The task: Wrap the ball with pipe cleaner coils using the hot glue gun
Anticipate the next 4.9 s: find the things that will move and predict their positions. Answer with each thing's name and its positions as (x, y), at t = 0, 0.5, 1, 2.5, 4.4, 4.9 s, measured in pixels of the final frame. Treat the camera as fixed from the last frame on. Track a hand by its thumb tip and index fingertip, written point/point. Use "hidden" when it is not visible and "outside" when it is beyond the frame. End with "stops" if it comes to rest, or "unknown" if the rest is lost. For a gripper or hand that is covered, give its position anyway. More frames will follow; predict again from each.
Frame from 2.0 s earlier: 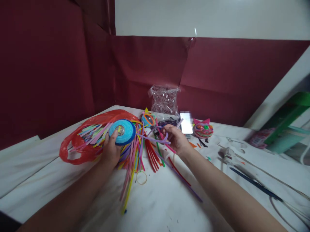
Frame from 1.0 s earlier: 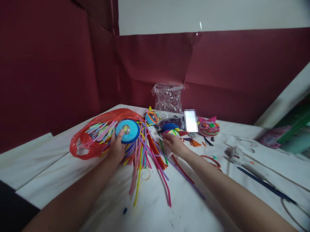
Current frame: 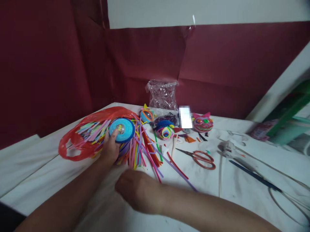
ball wrapped in blue pipe cleaners: (122, 130) (120, 128) hidden (197, 168) (203, 175) (203, 175)
long light purple pipe cleaner: hidden hidden (163, 106) (282, 164) (223, 197) (273, 213)
small dark blue pipe cleaner scrap: (148, 143) (155, 129) hidden hidden hidden hidden
right hand: (123, 188)/(119, 193) (153, 131)/(153, 131) (150, 121)/(151, 120) (256, 168)/(234, 166) (286, 158)/(263, 165) (304, 208)/(297, 192)

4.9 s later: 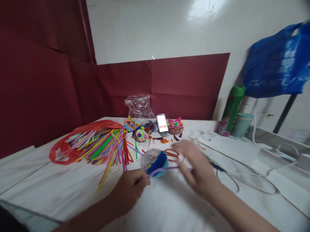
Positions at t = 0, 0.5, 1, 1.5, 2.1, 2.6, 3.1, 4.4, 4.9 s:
ball wrapped in blue pipe cleaners: (155, 163) (155, 163) (153, 161) (148, 160) (150, 162) (147, 162) (147, 162) hidden (156, 200)
long light purple pipe cleaner: (170, 168) (193, 179) (195, 172) (193, 170) (189, 169) (187, 171) (186, 171) (180, 140) (205, 166)
left hand: (149, 180)/(143, 190) (142, 180)/(140, 190) (156, 172)/(150, 148) (148, 162)/(146, 147) (151, 164)/(147, 148) (149, 160)/(145, 149) (147, 159)/(144, 149) unknown
right hand: (177, 160)/(173, 151) (164, 176)/(168, 186) (165, 156)/(165, 162) (166, 160)/(167, 166) (162, 162)/(162, 166) (160, 166)/(159, 169) (160, 165)/(157, 166) (182, 146)/(179, 147) (174, 159)/(169, 156)

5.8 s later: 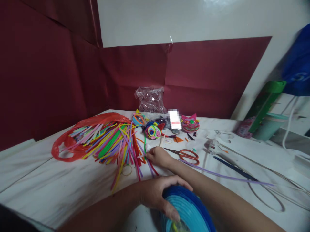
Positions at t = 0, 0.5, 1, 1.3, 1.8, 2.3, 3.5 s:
ball wrapped in blue pipe cleaners: (186, 211) (165, 166) (176, 183) (185, 197) (176, 180) (173, 171) (173, 173)
long light purple pipe cleaner: (220, 175) (242, 180) (217, 170) (203, 167) (181, 148) stops
left hand: outside/(191, 192) (165, 162)/(162, 151) unknown
right hand: (147, 155)/(150, 160) (180, 155)/(181, 161) (224, 141)/(216, 143) (213, 170)/(211, 172) (196, 137)/(192, 134) (242, 149)/(235, 151) (158, 119)/(158, 118)

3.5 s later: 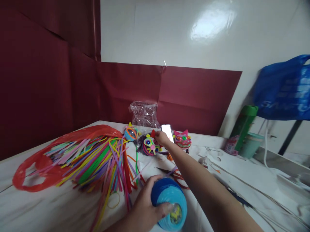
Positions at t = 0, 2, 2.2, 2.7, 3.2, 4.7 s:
ball wrapped in blue pipe cleaners: (169, 204) (169, 201) (167, 200) (167, 198) (169, 199) (169, 200)
left hand: (169, 207)/(162, 179) (167, 202)/(161, 177) (166, 198)/(161, 176) (166, 191)/(159, 175) (166, 194)/(158, 174) (169, 200)/(160, 175)

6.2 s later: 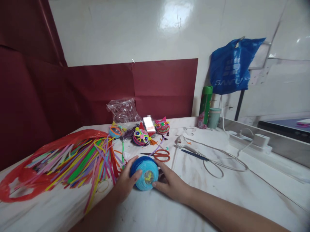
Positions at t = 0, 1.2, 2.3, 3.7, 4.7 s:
ball wrapped in blue pipe cleaners: (144, 173) (142, 167) (140, 166) stops
white hot glue gun: (179, 140) (182, 139) (165, 174) (164, 175) (166, 173)
left hand: (141, 170)/(138, 157) (143, 167)/(134, 154) (144, 171)/(132, 155) stops
right hand: (153, 186)/(152, 160) (186, 144)/(186, 140) (169, 182)/(171, 187) (168, 183)/(174, 189) (169, 181)/(169, 185)

